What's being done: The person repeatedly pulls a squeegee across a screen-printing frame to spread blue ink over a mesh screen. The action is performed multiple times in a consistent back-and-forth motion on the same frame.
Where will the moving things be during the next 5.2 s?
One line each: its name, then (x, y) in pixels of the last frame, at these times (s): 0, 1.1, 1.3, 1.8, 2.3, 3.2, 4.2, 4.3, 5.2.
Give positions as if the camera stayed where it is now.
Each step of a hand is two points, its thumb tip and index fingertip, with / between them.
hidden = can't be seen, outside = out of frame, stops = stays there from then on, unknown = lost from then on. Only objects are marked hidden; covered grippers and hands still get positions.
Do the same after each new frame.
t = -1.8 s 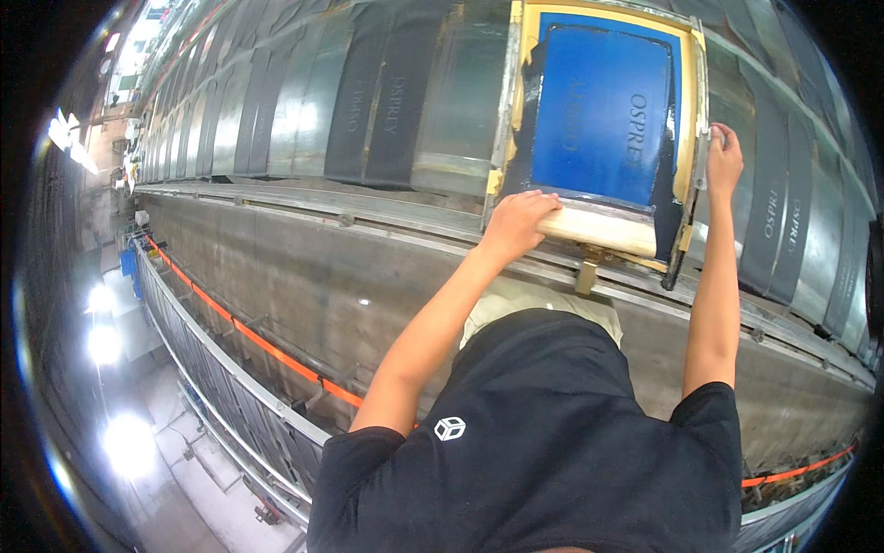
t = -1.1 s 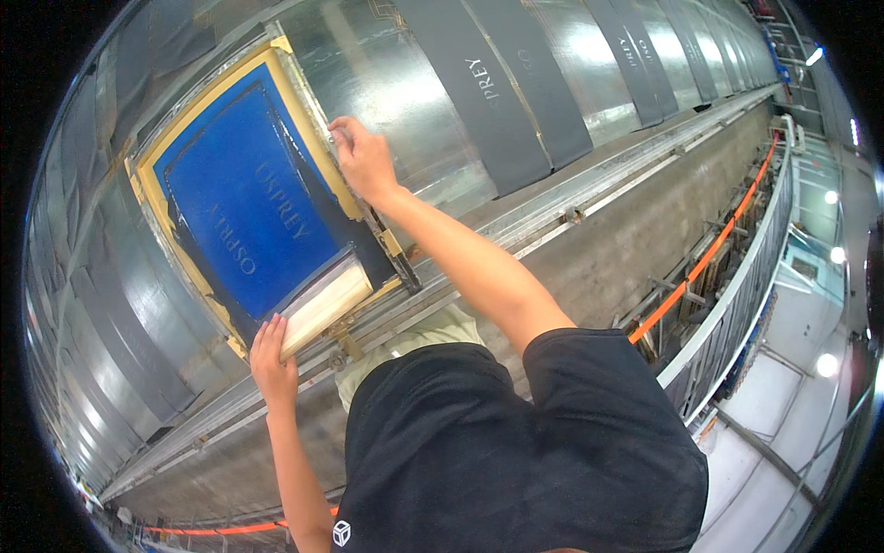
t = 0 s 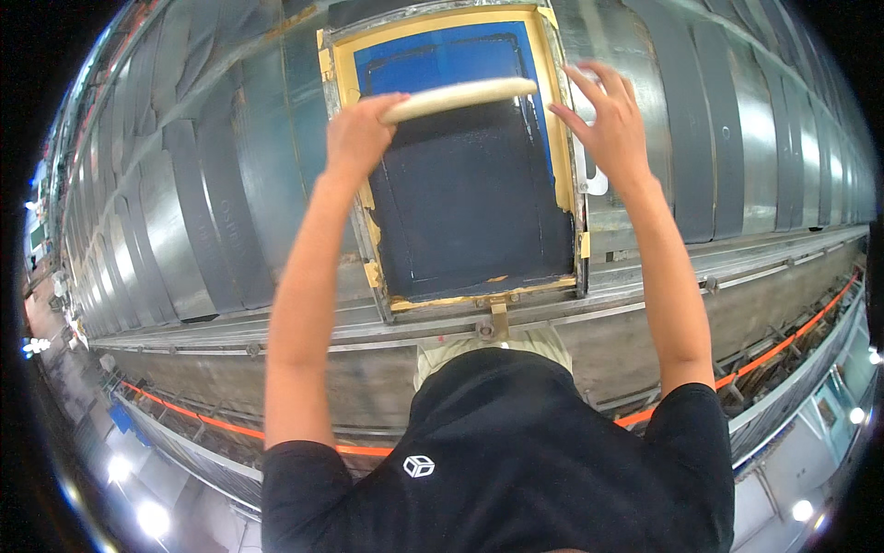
wooden-handled squeegee: (456, 101) (458, 91) (452, 47) (476, 221) (462, 103) (489, 254) (309, 290) (296, 297) (285, 301)
screen-printing frame with blue mesh: (460, 166) (460, 166) (460, 166) (460, 166) (460, 166) (460, 166) (239, 240) (229, 247) (234, 246)
left hand: (389, 121)/(404, 95) (397, 112)/(407, 90) (393, 66)/(399, 49) (418, 236)/(431, 214) (401, 123)/(411, 104) (430, 262)/(440, 249) (288, 306)/(287, 287) (275, 313)/(274, 294) (258, 313)/(257, 299)
right hand: (557, 103)/(562, 71) (523, 90)/(518, 71) (508, 49)/(515, 31) (544, 217)/(532, 199) (525, 104)/(520, 86) (552, 250)/(541, 232) (371, 135)/(373, 130) (346, 152)/(349, 148) (328, 160)/(334, 152)

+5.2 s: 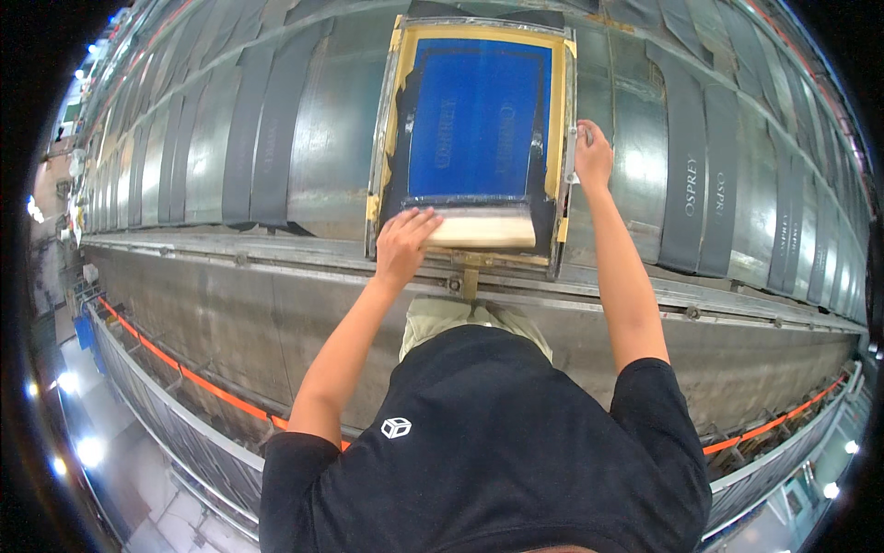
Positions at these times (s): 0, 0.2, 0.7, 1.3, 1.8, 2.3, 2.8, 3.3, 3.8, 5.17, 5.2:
wooden-handled squeegee: (475, 228) (485, 140) (488, 95) (479, 171) (494, 64) (468, 228) (490, 48) (483, 132) (478, 228) (262, 240) (263, 244)
screen-printing frame with blue mesh: (474, 138) (475, 133) (474, 136) (474, 136) (474, 136) (474, 136) (474, 136) (474, 136) (471, 139) (245, 158) (246, 160)
left hand: (420, 233)/(439, 213) (428, 147)/(447, 131) (439, 98)/(454, 86) (424, 167)/(444, 154) (451, 68)/(457, 57) (416, 219)/(437, 208) (448, 52)/(448, 41) (437, 128)/(443, 122) (425, 234)/(436, 220) (235, 250)/(240, 233) (235, 251)/(241, 235)
right hand: (582, 123)/(580, 121) (580, 130)/(582, 125) (533, 107)/(529, 94) (532, 176)/(524, 158) (530, 78)/(538, 65) (524, 233)/(515, 216) (529, 59)/(534, 48) (531, 145)/(527, 128) (575, 148)/(589, 138) (336, 110)/(341, 106) (337, 112)/(342, 108)

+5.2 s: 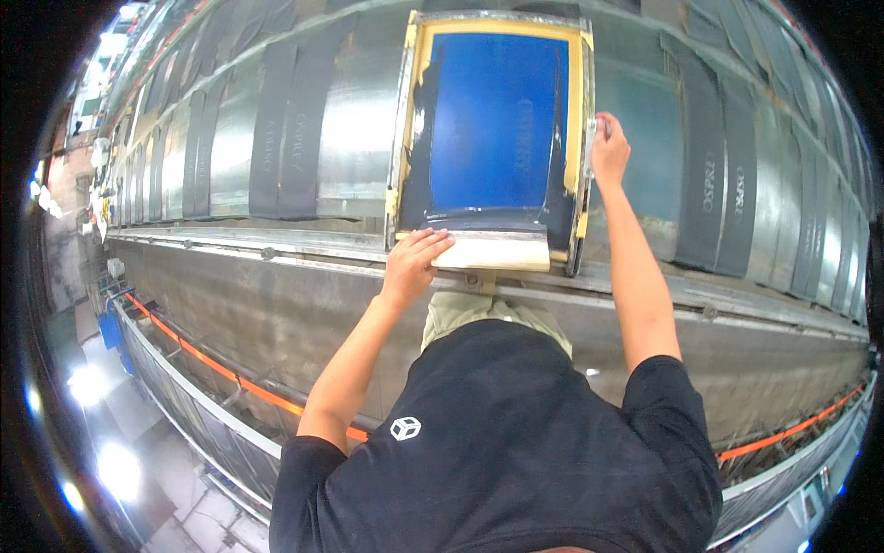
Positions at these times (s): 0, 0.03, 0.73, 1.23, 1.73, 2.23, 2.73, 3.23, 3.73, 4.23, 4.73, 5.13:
wooden-handled squeegee: (488, 250) (486, 254) (508, 66) (493, 185) (506, 81) (506, 101) (491, 188) (510, 42) (487, 215) (494, 227) (326, 216) (297, 219)
screen-printing frame with blue mesh: (493, 138) (492, 140) (489, 125) (489, 125) (489, 125) (489, 125) (489, 125) (489, 125) (489, 125) (489, 134) (304, 141) (279, 145)
left hand: (430, 258)/(451, 237) (429, 260)/(450, 239) (453, 71)/(465, 58) (443, 183)/(459, 171) (460, 88)/(468, 73) (463, 103)/(470, 91) (435, 178)/(457, 167) (469, 49)/(469, 37) (437, 203)/(452, 198) (441, 229)/(457, 208) (299, 229)/(302, 208) (267, 232)/(275, 213)
right hand: (601, 116)/(599, 111) (600, 118)/(597, 113) (552, 71)/(558, 50) (549, 194)/(539, 176) (550, 93)/(549, 78) (548, 114)/(548, 99) (550, 192)/(541, 172) (545, 53)/(553, 44) (539, 224)/(535, 205) (609, 113)/(612, 111) (406, 103)/(412, 102) (368, 109)/(375, 107)

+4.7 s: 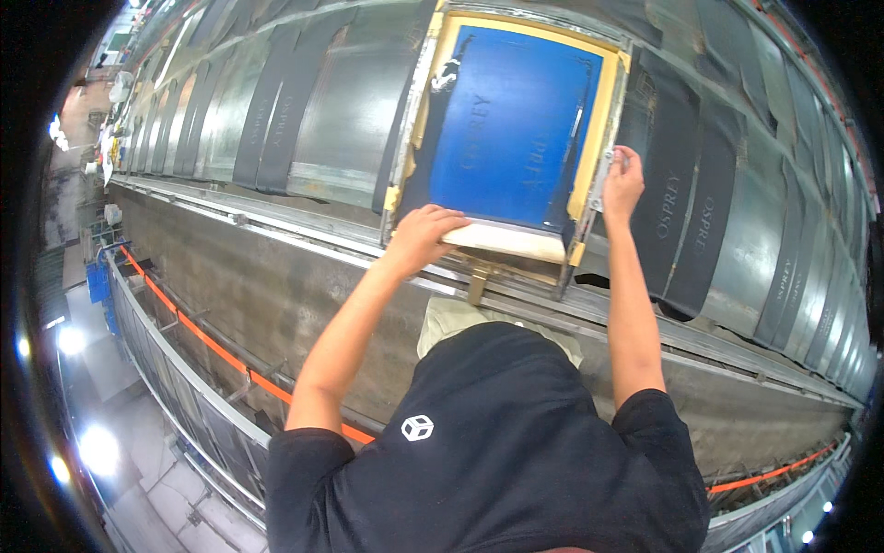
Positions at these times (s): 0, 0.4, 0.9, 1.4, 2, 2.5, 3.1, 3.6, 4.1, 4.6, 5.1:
wooden-handled squeegee: (501, 241) (452, 231) (457, 216) (490, 68) (450, 215) (493, 62) (457, 193) (484, 93) (494, 69) (445, 226) (431, 269)
screen-printing frame with blue mesh: (508, 145) (464, 134) stops
left hand: (454, 245)/(470, 221) (395, 235)/(419, 215) (403, 207)/(424, 192) (443, 68)/(455, 57) (404, 204)/(420, 193) (450, 64)/(456, 52) (411, 181)/(425, 173) (439, 92)/(449, 82) (452, 69)/(458, 56) (395, 219)/(415, 207) (386, 262)/(403, 250)
right hand: (622, 152)/(620, 151) (577, 138)/(578, 136) (581, 140)/(582, 136) (530, 84)/(540, 61) (499, 235)/(495, 211) (533, 77)/(543, 70) (507, 212)/(504, 192) (530, 111)/(531, 95) (531, 83)/(540, 73) (494, 250)/(489, 226) (478, 289)/(469, 264)

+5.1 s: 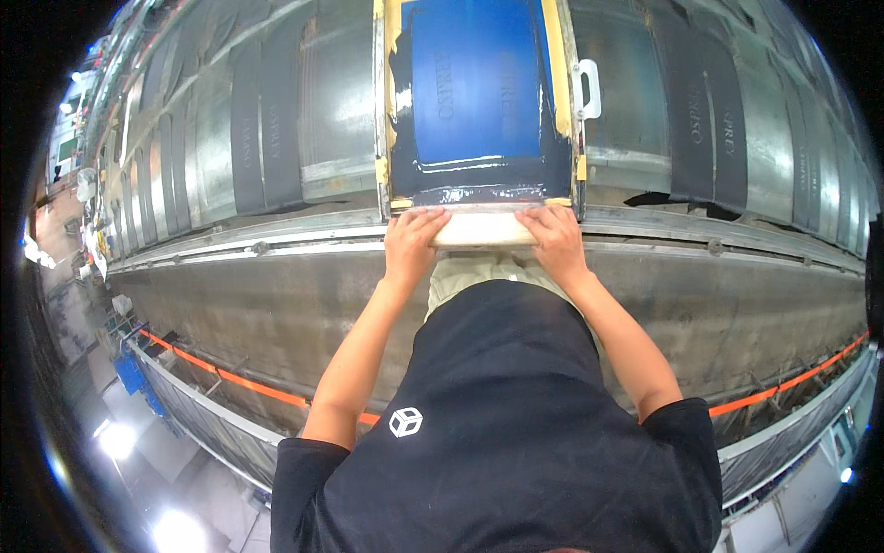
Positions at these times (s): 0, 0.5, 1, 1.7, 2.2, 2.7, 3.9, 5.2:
wooden-handled squeegee: (483, 227) (483, 57) (495, 33) (476, 42) (483, 53) (446, 83) (471, 21) (301, 198)
screen-printing frame with blue mesh: (479, 94) (479, 94) (479, 94) (479, 94) (479, 94) (479, 94) (479, 94) (293, 121)
left hand: (431, 235)/(447, 216) (378, 101)/(345, 63) (426, 163)/(415, 143) (433, 93)/(472, 94) (461, 69)/(500, 69) (411, 118)/(409, 102) (439, 31)/(445, 15) (276, 217)/(278, 196)
right hand: (538, 233)/(523, 210) (532, 97)/(537, 77) (524, 42)/(513, 45) (498, 53)/(478, 61) (488, 69)/(474, 71) (576, 138)/(588, 109) (584, 70)/(588, 64) (376, 70)/(380, 67)

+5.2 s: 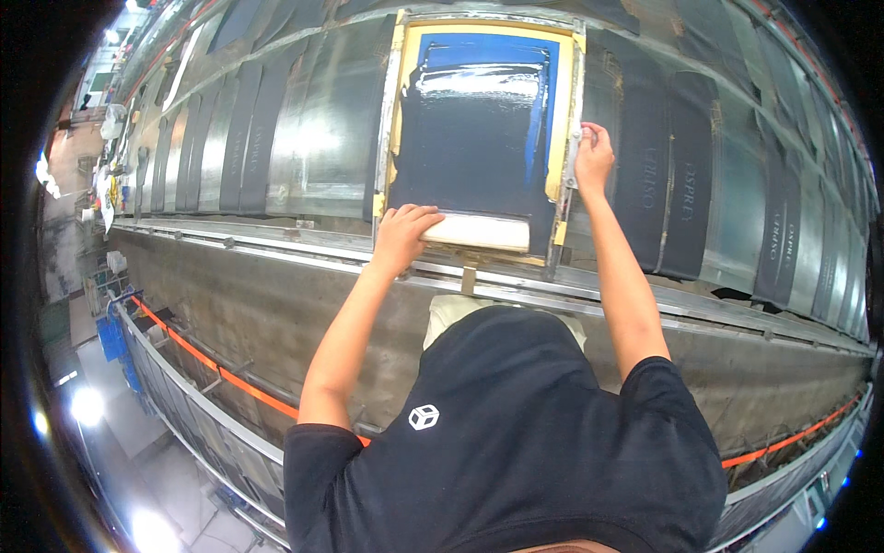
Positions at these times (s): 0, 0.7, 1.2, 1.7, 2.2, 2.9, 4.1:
wooden-handled squeegee: (470, 229) (434, 205) (453, 124) (470, 81) (445, 219) (469, 93) (471, 69)
screen-printing frame with blue mesh: (478, 138) (458, 135) (453, 141) stops
left hand: (426, 240)/(441, 218) (381, 222)/(393, 200) (399, 137)/(413, 119) (428, 85)/(439, 74) (401, 220)/(414, 205) (424, 94)/(438, 86) (434, 72)/(446, 62)
right hand: (589, 131)/(587, 128) (552, 123)/(552, 120) (545, 138)/(555, 123) (508, 88)/(508, 77) (493, 235)/(484, 211) (508, 109)/(504, 91) (509, 76)/(508, 65)

